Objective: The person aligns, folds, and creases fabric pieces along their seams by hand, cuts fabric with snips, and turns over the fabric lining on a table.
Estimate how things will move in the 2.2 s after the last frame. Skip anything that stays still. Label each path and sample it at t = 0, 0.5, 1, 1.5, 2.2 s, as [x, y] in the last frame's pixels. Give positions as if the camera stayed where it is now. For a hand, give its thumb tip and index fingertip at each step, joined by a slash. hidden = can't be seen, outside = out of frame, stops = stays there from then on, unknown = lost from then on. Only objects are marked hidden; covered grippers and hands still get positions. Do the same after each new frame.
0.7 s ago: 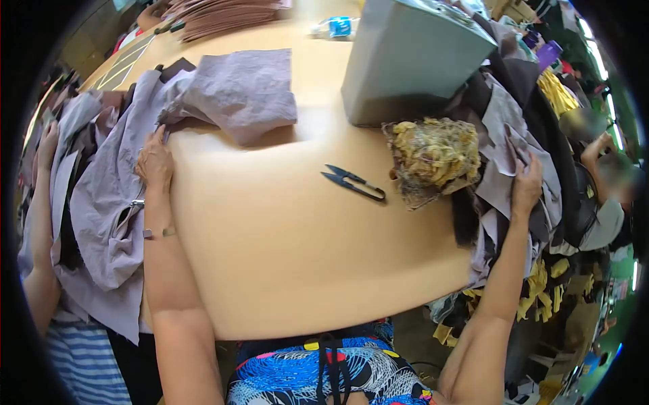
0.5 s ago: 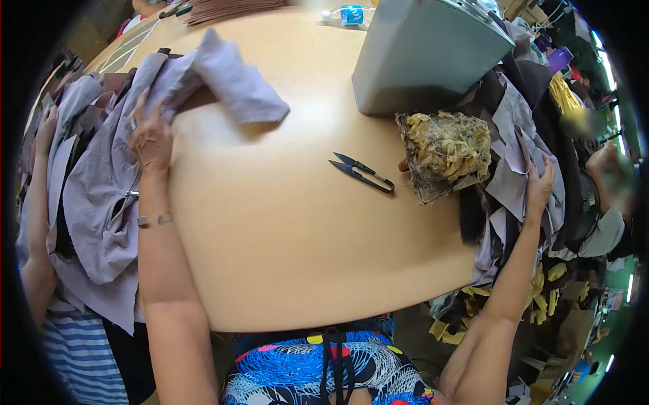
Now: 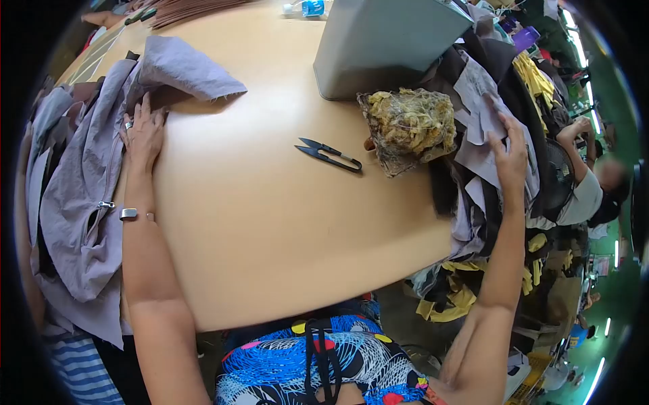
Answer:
cardboard piece covered with yellowish scraps: [409, 129] [431, 91] [484, 98] [473, 121] [481, 101]
brown ceramic mug: hidden [405, 137] [405, 137] [405, 137] [407, 150]
left hand: [161, 111]/[146, 95] [162, 116]/[153, 104] [162, 115]/[152, 103] [320, 130]/[332, 102] [368, 149]/[377, 136]
right hand: [489, 133]/[500, 115] [441, 100]/[446, 82] [516, 105]/[502, 78] [516, 143]/[496, 104] [513, 105]/[496, 80]

